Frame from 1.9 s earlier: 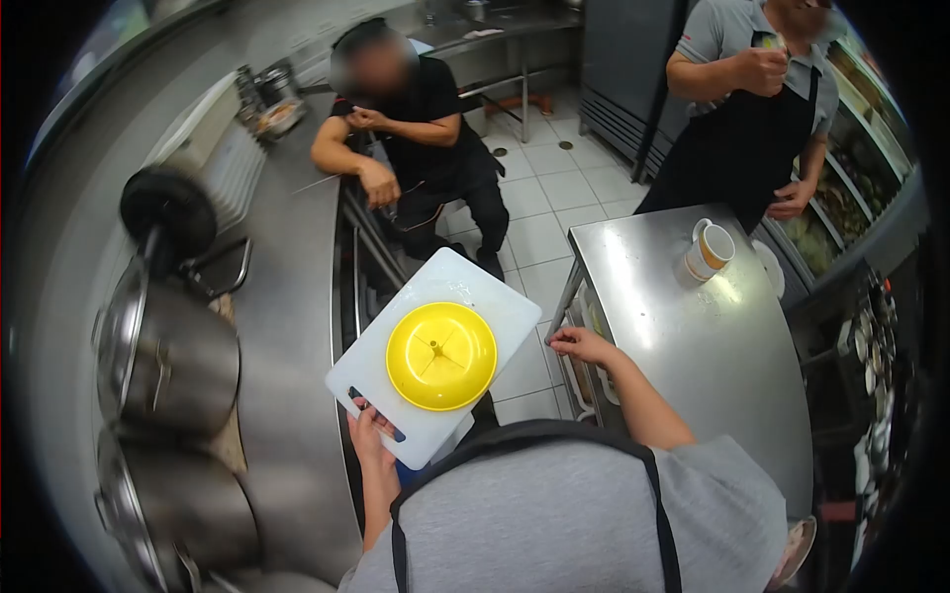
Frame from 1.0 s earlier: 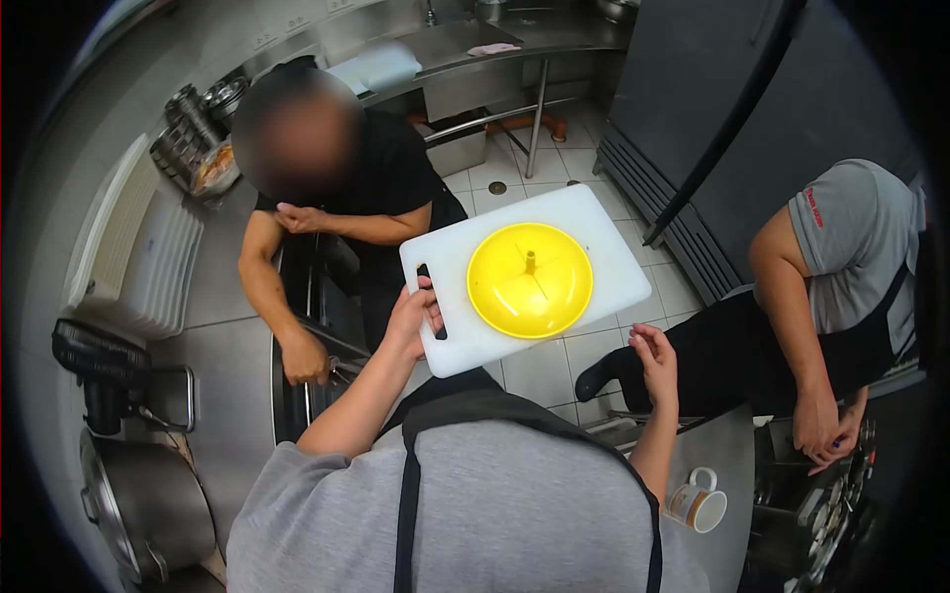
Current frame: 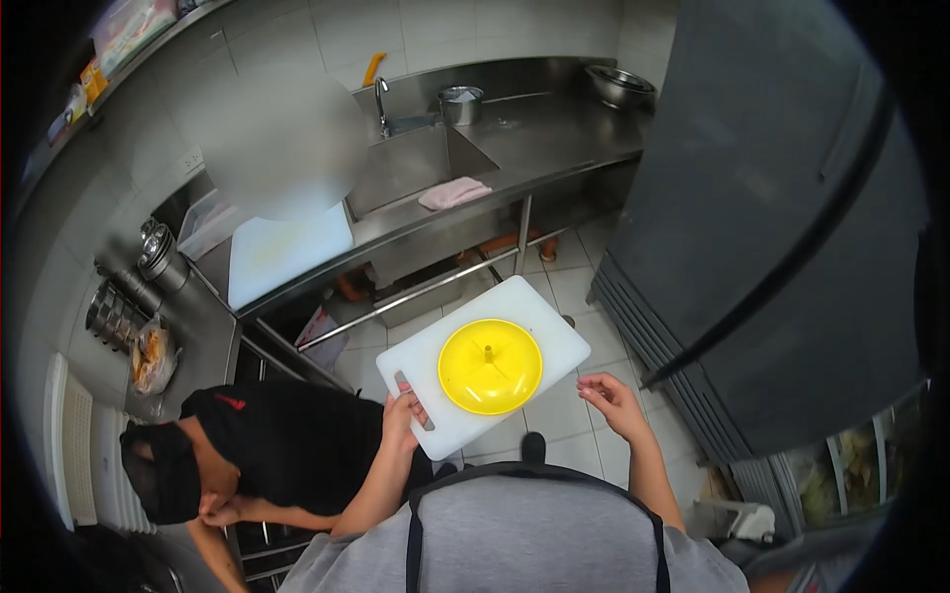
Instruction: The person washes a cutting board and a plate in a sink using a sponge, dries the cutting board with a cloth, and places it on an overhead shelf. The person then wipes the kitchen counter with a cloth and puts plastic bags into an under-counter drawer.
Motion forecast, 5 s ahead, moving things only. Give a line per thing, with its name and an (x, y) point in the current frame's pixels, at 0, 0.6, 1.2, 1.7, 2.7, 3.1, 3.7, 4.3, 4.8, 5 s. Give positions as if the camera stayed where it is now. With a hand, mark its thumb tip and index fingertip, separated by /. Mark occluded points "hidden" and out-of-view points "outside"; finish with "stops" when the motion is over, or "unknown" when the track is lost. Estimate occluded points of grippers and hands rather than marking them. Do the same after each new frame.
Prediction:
small white cutting board with handle slot: (482, 366) (407, 197) (316, 193) (373, 127) (401, 192) (403, 138) stops
yellow plate: (490, 366) (408, 202) (319, 176) (372, 132) (420, 123) stops
left hand: (412, 383)/(404, 371) (358, 292)/(348, 287) (292, 261)/(286, 262) (347, 196)/(339, 194) (377, 239)/(373, 241) (405, 170)/(404, 171) (396, 151)/(397, 151) (383, 145)/(388, 159) (375, 160)/(385, 181) (374, 163)/(388, 182)
right hand: (586, 385)/(582, 375) (491, 197)/(485, 196) (422, 147)/(419, 149) (390, 104)/(389, 100) (393, 144)/(394, 148) (390, 147)/(391, 150) (393, 141)/(393, 145) (399, 156)/(398, 171) (396, 167)/(395, 178) (394, 168)/(395, 173)

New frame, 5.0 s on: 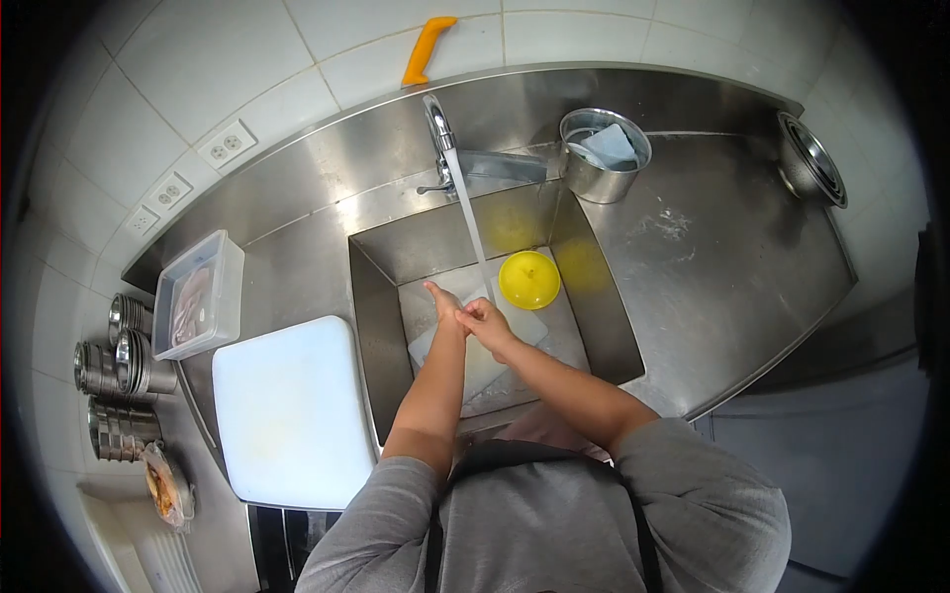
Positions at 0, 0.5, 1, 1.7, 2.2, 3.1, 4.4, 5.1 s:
yellow plate: (528, 280) (528, 280) (528, 280) (528, 280) (524, 262) (496, 276) (508, 316) (534, 286)
left hand: (422, 277)/(447, 292) (466, 282)/(466, 291) (456, 248)/(461, 256) (476, 273)/(462, 255) (497, 345)/(492, 331) (458, 315)/(462, 315) (451, 302)/(444, 300) (479, 289)/(479, 282)
right hand: (458, 307)/(461, 307) (477, 301)/(480, 304) (488, 289)/(493, 290) (502, 289)/(501, 278) (530, 274)/(525, 269) (475, 287)/(473, 286) (453, 256)/(452, 261) (450, 182)/(442, 168)

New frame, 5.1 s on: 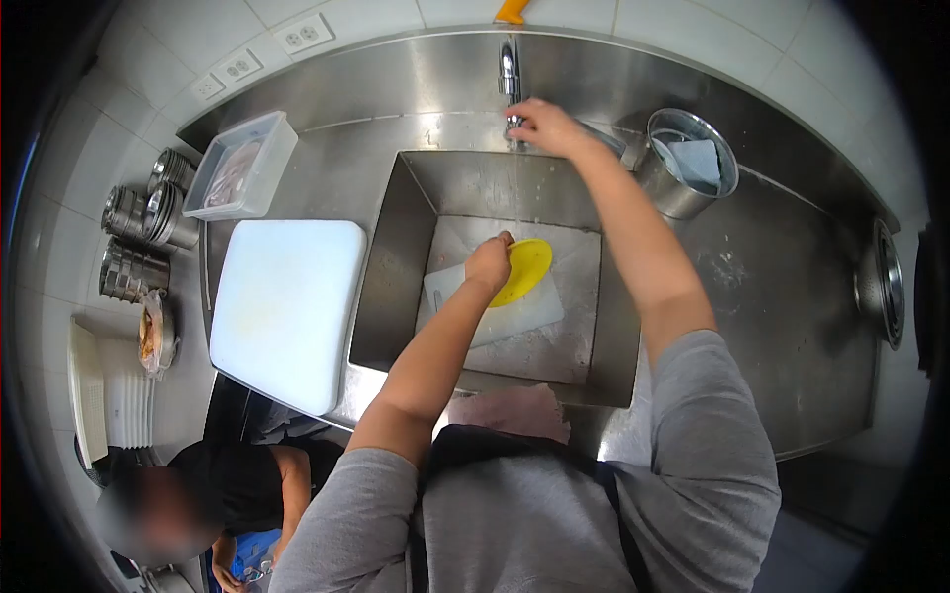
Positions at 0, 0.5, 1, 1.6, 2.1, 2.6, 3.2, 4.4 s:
yellow plate: (520, 271) (478, 267) (492, 268) (487, 300) (495, 309) (482, 299) (479, 281) (430, 275)
blue and green sponge: (695, 162) (698, 152) (563, 212) (467, 287) (479, 277) (466, 276) (436, 261) (495, 281)
left hand: (505, 249)/(508, 242) (447, 238)/(449, 241) (449, 243)/(458, 243) (448, 270)/(463, 271) (454, 273)/(466, 275) (439, 268)/(452, 268) (423, 260)/(442, 254) (392, 255)/(410, 251)
right hand: (512, 131)/(509, 114) (657, 148)/(664, 145) (568, 203)/(561, 176) (464, 279)/(464, 269) (469, 264)/(471, 253) (467, 272)/(468, 265) (437, 263)/(440, 248) (478, 252)/(500, 240)

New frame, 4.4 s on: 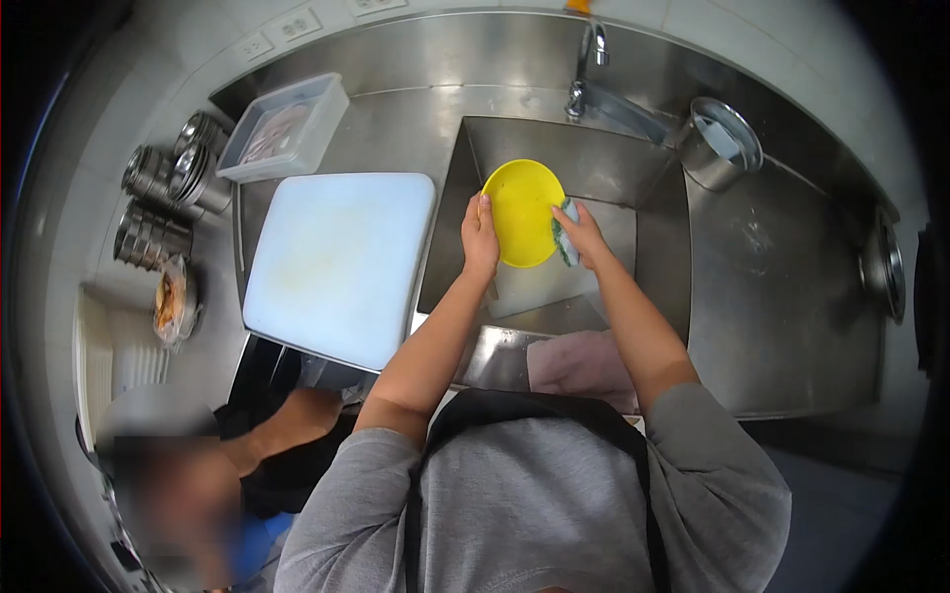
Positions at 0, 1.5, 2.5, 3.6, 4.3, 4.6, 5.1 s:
small white cutting board with handle slot: (540, 282) (540, 282) (540, 282) (540, 282) (540, 282) (540, 282) (539, 259)
yellow plate: (524, 213) (535, 224) (522, 212) (525, 221) (543, 243) (481, 237) (462, 266)
blue and green sponge: (566, 233) (528, 239) (567, 232) (530, 244) (600, 222) (550, 289) (499, 305)
left hand: (483, 195)/(496, 196) (495, 215)/(508, 211) (482, 205)/(493, 210) (489, 210)/(503, 217) (512, 228)/(515, 235) (463, 244)/(455, 238) (441, 276)/(433, 267)
right hand: (553, 204)/(566, 199) (525, 248)/(517, 226) (557, 203)/(565, 200) (526, 248)/(523, 212) (589, 198)/(573, 199) (535, 279)/(532, 265) (479, 290)/(488, 279)

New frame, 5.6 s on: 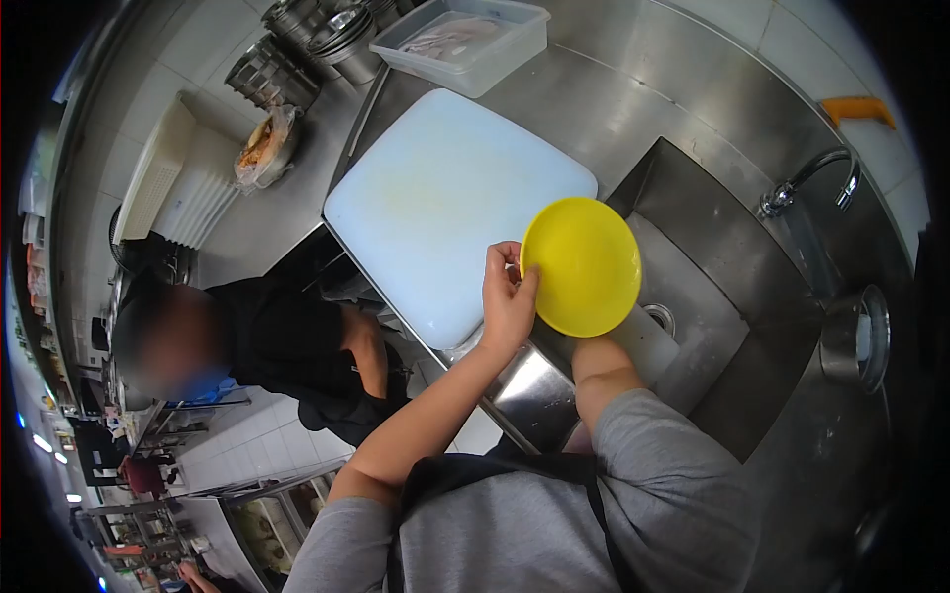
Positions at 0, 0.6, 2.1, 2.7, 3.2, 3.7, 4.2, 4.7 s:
small white cutting board with handle slot: (631, 341) (628, 325) (664, 331) hidden (812, 552) (825, 562) hidden hidden
yellow plate: (580, 267) (568, 241) (616, 134) stops
blue and green sponge: (569, 328) (557, 320) (577, 316) (596, 329) (829, 352) (856, 311) (835, 328) (722, 304)
left hand: (537, 266)/(524, 252) (521, 241)/(507, 232) (591, 283)/(575, 263) (618, 266)/(621, 238) (612, 279)/(600, 272) (640, 263)/(634, 280) (674, 327)/(679, 321) (688, 361)/(693, 358)
right hand: (544, 271)/(550, 273) (558, 258)/(559, 260) (586, 276)/(576, 276) (607, 283)/(592, 289) (853, 334)/(847, 305) (847, 325)/(864, 307) (839, 328)/(859, 299) (732, 282)/(745, 266)

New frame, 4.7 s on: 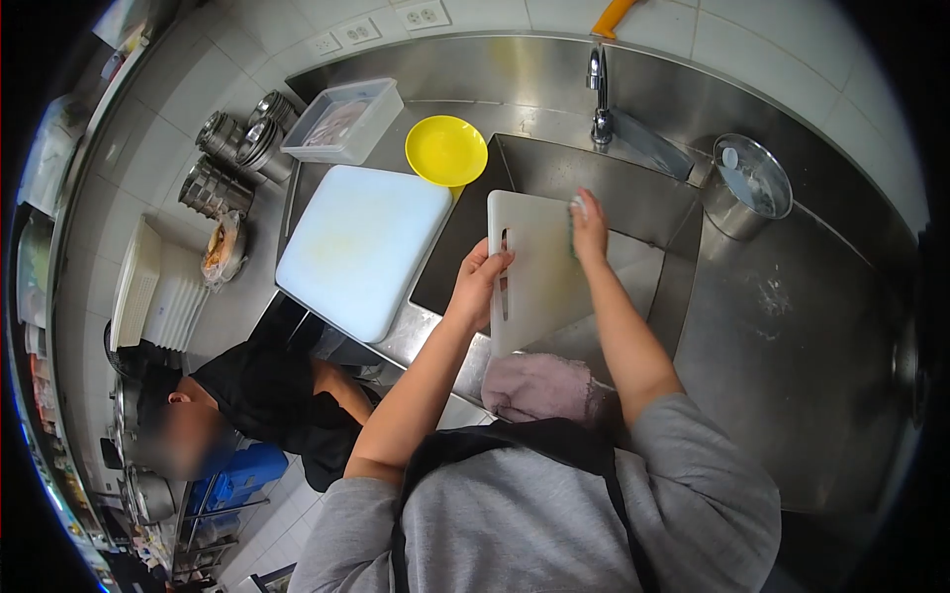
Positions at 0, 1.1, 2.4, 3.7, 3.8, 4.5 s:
small white cutting board with handle slot: (537, 267) (526, 239) (526, 242) (528, 229) (527, 229) (548, 257)
blue and green sponge: (576, 222) (547, 241) (573, 204) (624, 267) (630, 264) (622, 216)
left hand: (511, 252)/(514, 247) (483, 221)/(486, 216) (476, 231)/(472, 233) (450, 186)/(454, 185) (445, 190)/(451, 193) (499, 213)/(509, 221)
right hand: (573, 202)/(580, 186) (547, 233)/(562, 228) (577, 202)/(582, 192) (618, 237)/(618, 230) (622, 239)/(622, 229) (614, 218)/(624, 205)

